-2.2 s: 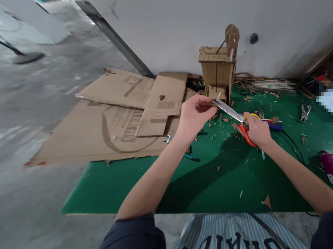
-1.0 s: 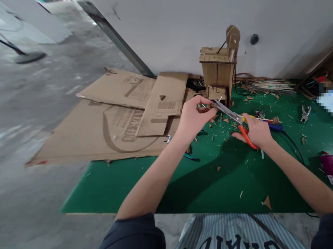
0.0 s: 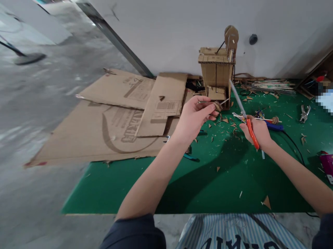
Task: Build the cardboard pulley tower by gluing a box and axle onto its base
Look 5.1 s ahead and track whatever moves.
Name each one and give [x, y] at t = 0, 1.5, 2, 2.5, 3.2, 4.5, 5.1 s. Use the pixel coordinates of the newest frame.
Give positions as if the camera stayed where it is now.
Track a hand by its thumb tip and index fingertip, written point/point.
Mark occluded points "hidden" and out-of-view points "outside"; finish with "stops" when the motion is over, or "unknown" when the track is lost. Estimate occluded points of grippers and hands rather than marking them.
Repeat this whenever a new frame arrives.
red and yellow scissors: [246, 118] [248, 120] [241, 120] [240, 121] [286, 98] [275, 106] [275, 106]
small cardboard disc: [217, 107] [219, 106] [202, 97] [218, 139] [224, 142] [224, 138] [238, 128]
small cardboard disc: hidden hidden [203, 101] hidden hidden [227, 139] hidden
short wooden stick: [223, 102] hidden [202, 91] [219, 139] hidden [217, 137] hidden
left hand: [216, 106]/[210, 102] [215, 111]/[217, 103] [208, 105]/[200, 94] [222, 139]/[217, 134] [227, 146]/[227, 139] [224, 141]/[219, 130] [208, 112]/[205, 114]
right hand: [237, 122]/[243, 118] [239, 128]/[239, 123] [231, 130]/[235, 124] [231, 132]/[236, 122] [289, 106]/[295, 96] [227, 142]/[221, 136] [243, 131]/[241, 122]

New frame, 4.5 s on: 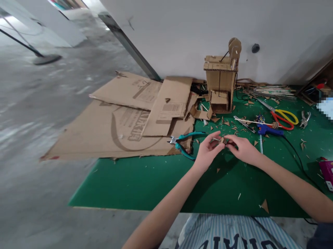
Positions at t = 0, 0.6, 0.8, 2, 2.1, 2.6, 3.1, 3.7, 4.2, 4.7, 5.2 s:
folded cardboard box piece: [202, 113] [207, 113] [209, 116] [220, 125] [220, 125] [220, 129] [217, 131] [219, 131] [225, 138] stops
small cardboard disc: [224, 140] [238, 132] [240, 134] [236, 139] [234, 140] hidden hidden [235, 138] stops
small cardboard disc: [227, 141] hidden hidden hidden hidden hidden hidden [238, 135] stops
left hand: [224, 144]/[220, 133] [210, 115]/[207, 117] [208, 118]/[207, 120] [235, 144]/[235, 139] [236, 145]/[236, 141] [231, 148]/[232, 143] [204, 125]/[202, 119] [229, 137]/[228, 122] [224, 138]/[226, 133] [229, 141]/[229, 131] [230, 145]/[226, 129]
right hand: [227, 145]/[222, 139] [244, 134]/[241, 126] [246, 136]/[243, 130] [238, 141]/[235, 142] [238, 141]/[234, 143] [239, 145]/[238, 147] [254, 133]/[251, 136] [252, 136]/[251, 138] [265, 122]/[259, 125] [265, 99]/[246, 125] [257, 101]/[242, 127]

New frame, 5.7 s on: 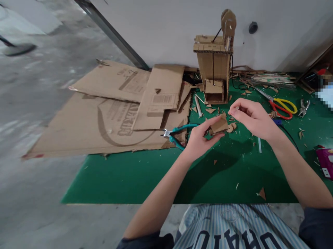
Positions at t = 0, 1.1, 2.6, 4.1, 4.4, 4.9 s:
blue hot glue gun: [276, 122] [276, 122] [265, 118] [266, 114] [267, 102] [259, 95]
folded cardboard box piece: [219, 124] [205, 128] [212, 133] [210, 92] [214, 84] [213, 82]
long wooden skewer axle with wheel: [257, 113] [257, 113] [248, 108] [214, 116] stops
left hand: [223, 135]/[222, 117] [202, 129]/[196, 115] [207, 132]/[206, 122] [210, 105]/[208, 106] [214, 96]/[211, 100] [213, 95]/[211, 100]
right hand: [228, 110]/[232, 118] [233, 133]/[228, 128] [263, 119]/[262, 117] [253, 120]/[255, 111] [242, 111]/[244, 111] [238, 114]/[244, 120]

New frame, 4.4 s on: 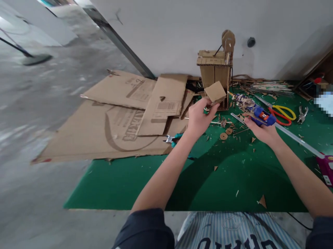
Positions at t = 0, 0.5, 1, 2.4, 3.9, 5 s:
blue hot glue gun: [259, 114] [251, 111] [251, 112] [251, 109] [248, 113] [253, 110]
right hand: [241, 118]/[242, 118] [237, 121]/[243, 127] [237, 121]/[241, 125] [240, 119]/[243, 121] [236, 123]/[241, 126] [240, 119]/[249, 126]

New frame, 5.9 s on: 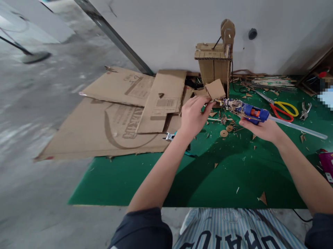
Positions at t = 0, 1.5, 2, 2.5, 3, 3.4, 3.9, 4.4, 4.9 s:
blue hot glue gun: [250, 111] [255, 112] [248, 117] [246, 118] [242, 121] [240, 122] [239, 123] [258, 110] [247, 114]
folded cardboard box piece: [214, 91] [204, 95] [208, 96] [210, 97] [211, 96] [210, 96] [209, 97] [212, 98] [215, 104]
left hand: [212, 102]/[212, 105] [197, 91]/[201, 86] [199, 94]/[202, 87] [202, 97]/[206, 90] [201, 94]/[204, 90] [200, 95]/[202, 89] [199, 94]/[201, 87] [204, 95]/[207, 91] [214, 105]/[212, 99]
right hand: [236, 121]/[241, 122] [238, 121]/[240, 120] [233, 125]/[241, 123] [230, 125]/[245, 124] [230, 126]/[243, 125] [229, 128]/[239, 127] [229, 129]/[236, 127] [238, 119]/[240, 120] [242, 122]/[240, 111]

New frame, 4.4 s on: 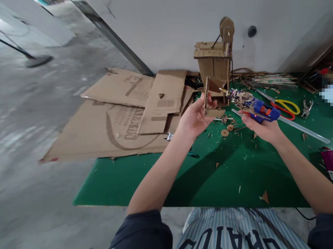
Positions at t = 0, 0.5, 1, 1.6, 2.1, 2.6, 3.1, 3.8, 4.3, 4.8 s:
blue hot glue gun: [259, 109] [247, 113] [242, 116] stops
folded cardboard box piece: [212, 97] [215, 103] [218, 104] [216, 103] [214, 102] [214, 102] [216, 103] [215, 103] [209, 100] [207, 95]
left hand: [204, 95]/[207, 90] [214, 104]/[212, 98] [219, 108]/[219, 96] [212, 101]/[215, 100] [209, 101]/[215, 96] [212, 104]/[214, 99] [217, 107]/[215, 102] [212, 101]/[216, 99] [207, 103]/[212, 104] [217, 107]/[213, 103]
right hand: [238, 118]/[241, 119] [242, 121]/[240, 110] [244, 120]/[242, 113] [243, 122]/[245, 117] [244, 124]/[248, 118] [243, 123]/[249, 119] [243, 122]/[239, 113] stops

